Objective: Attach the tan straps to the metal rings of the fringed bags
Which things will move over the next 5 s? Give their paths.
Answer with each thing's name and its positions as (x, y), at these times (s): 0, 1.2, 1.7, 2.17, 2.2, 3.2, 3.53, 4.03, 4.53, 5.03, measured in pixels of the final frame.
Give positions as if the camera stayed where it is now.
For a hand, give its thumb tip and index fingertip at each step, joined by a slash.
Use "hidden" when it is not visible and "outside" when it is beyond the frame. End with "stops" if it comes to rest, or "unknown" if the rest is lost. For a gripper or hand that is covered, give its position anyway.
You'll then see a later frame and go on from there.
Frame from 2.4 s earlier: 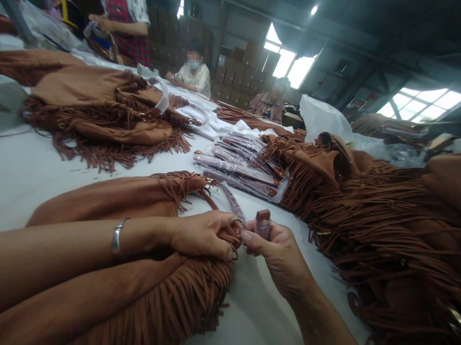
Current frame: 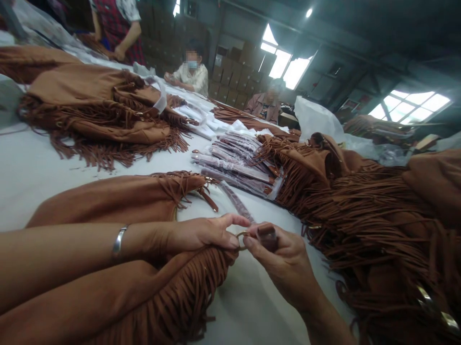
tan fringed suede bag: (133, 268) (136, 266) (132, 274) (130, 279) stops
plastic-wrapped tan strap: (241, 207) (237, 210) (245, 215) (258, 218) (258, 218) (258, 219) (257, 222) (254, 223) (248, 224) (235, 217)
left hand: (240, 242)/(250, 225) (232, 214)/(246, 231) (238, 217)/(233, 242) (237, 232)/(235, 250) (237, 231)/(235, 251) (236, 228)/(232, 257) (238, 230)/(231, 258) (235, 229)/(232, 248) (237, 233)/(232, 250) (235, 226)/(236, 246)
right hand: (246, 237)/(248, 240) (270, 218)/(258, 225) (257, 236)/(257, 253) (240, 251)/(250, 266) (241, 250)/(251, 265) (243, 259)/(251, 273) (240, 258)/(251, 275) (240, 256)/(251, 274) (236, 257)/(247, 278) (241, 235)/(243, 242)

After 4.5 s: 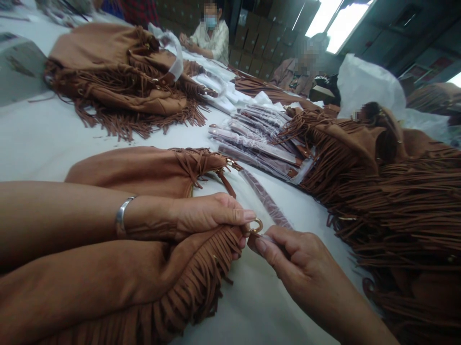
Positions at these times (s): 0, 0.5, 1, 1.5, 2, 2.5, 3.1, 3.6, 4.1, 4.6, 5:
tan fringed suede bag: (144, 249) (147, 247) (142, 249) (143, 245) (148, 245) (145, 250) (143, 251) (139, 252) (141, 262) (145, 261) (145, 258)
plastic-wrapped tan strap: (272, 207) (258, 198) (281, 187) (270, 201) (277, 205) (276, 208) (266, 205) (268, 202) (274, 202) (274, 194) (271, 193)
left hand: (262, 215)/(253, 233) (259, 207)/(259, 229) (264, 213)/(260, 241) (261, 200)/(264, 236) (261, 210)/(260, 237) (261, 216)/(257, 240) (260, 220)/(248, 237) (254, 220)/(245, 235) (251, 220)/(243, 235) (252, 215)/(244, 230) (257, 222)/(244, 236)
right hand: (257, 240)/(268, 263) (265, 218)/(266, 226) (273, 225)/(282, 238) (275, 234)/(273, 244) (274, 240)/(280, 256) (266, 243)/(271, 256) (263, 229)/(266, 245) (263, 229)/(261, 241) (262, 228)/(258, 223) (263, 226)/(261, 216) (269, 225)/(261, 220)

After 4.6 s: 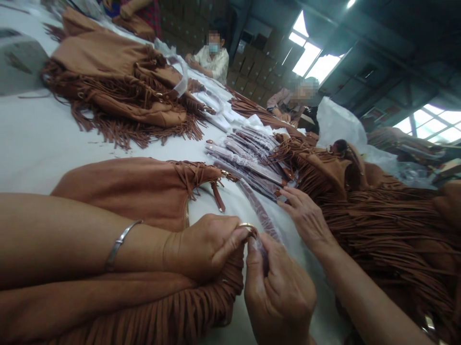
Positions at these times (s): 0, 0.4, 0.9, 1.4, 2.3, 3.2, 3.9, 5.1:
tan fringed suede bag: (140, 278) (140, 274) (138, 268) (151, 254) (125, 260) (136, 253) (149, 249) hidden
plastic-wrapped tan strap: (263, 216) (261, 214) (269, 216) (261, 224) (241, 243) (294, 241) (302, 255) hidden
left hand: (244, 233)/(235, 247) (248, 240)/(234, 252) (249, 248)/(231, 257) (261, 279)/(237, 277) (247, 323)/(215, 315) (251, 340)/(240, 303) (264, 324)/(264, 299) unknown
right hand: (254, 244)/(252, 235) (258, 244)/(251, 238) (267, 241)/(264, 253) unknown

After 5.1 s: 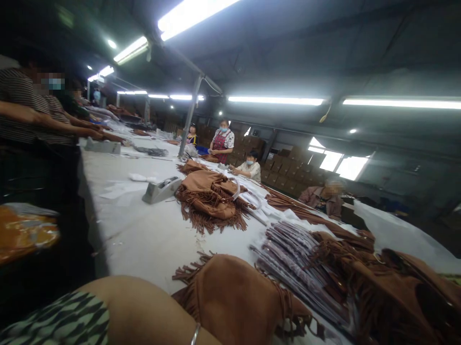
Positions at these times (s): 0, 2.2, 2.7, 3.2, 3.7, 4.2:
tan fringed suede bag: hidden (351, 326) outside outside (233, 305) (247, 299)
plastic-wrapped tan strap: hidden hidden hidden hidden (287, 277) (279, 225)

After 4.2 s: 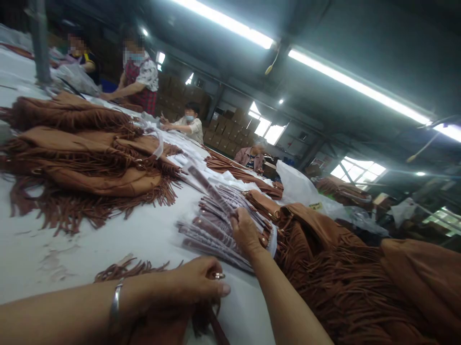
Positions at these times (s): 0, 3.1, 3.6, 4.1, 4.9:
plastic-wrapped tan strap: (215, 195) hidden hidden outside outside

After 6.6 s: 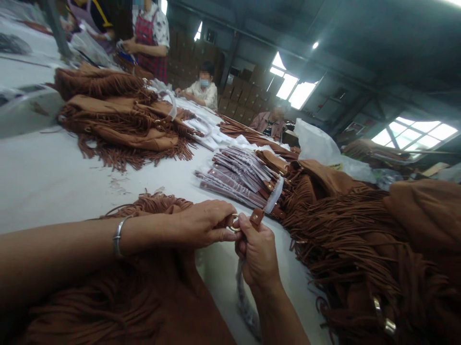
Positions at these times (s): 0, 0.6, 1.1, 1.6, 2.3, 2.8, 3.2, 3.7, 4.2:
tan fringed suede bag: (130, 292) (136, 276) (133, 287) (133, 294) (132, 292) (137, 284) stops
plastic-wrapped tan strap: (243, 297) (267, 276) (233, 248) (226, 249) (223, 248) (225, 240) (271, 289) (225, 246) (223, 242)
left hand: (238, 236)/(230, 228) (232, 236)/(224, 225) (224, 236)/(220, 228) (218, 238)/(216, 233) (219, 233)/(214, 231) (224, 231)/(220, 226) (221, 233)/(220, 226) (216, 238)/(216, 230) (216, 233)/(217, 227)
right hand: (244, 210)/(238, 224) (243, 224)/(244, 237) (234, 243)/(235, 255) (225, 247)/(229, 256) (222, 246)/(228, 255) (225, 234)/(230, 247) (230, 235)/(239, 248) (224, 241)/(231, 254) (222, 238)/(232, 251)

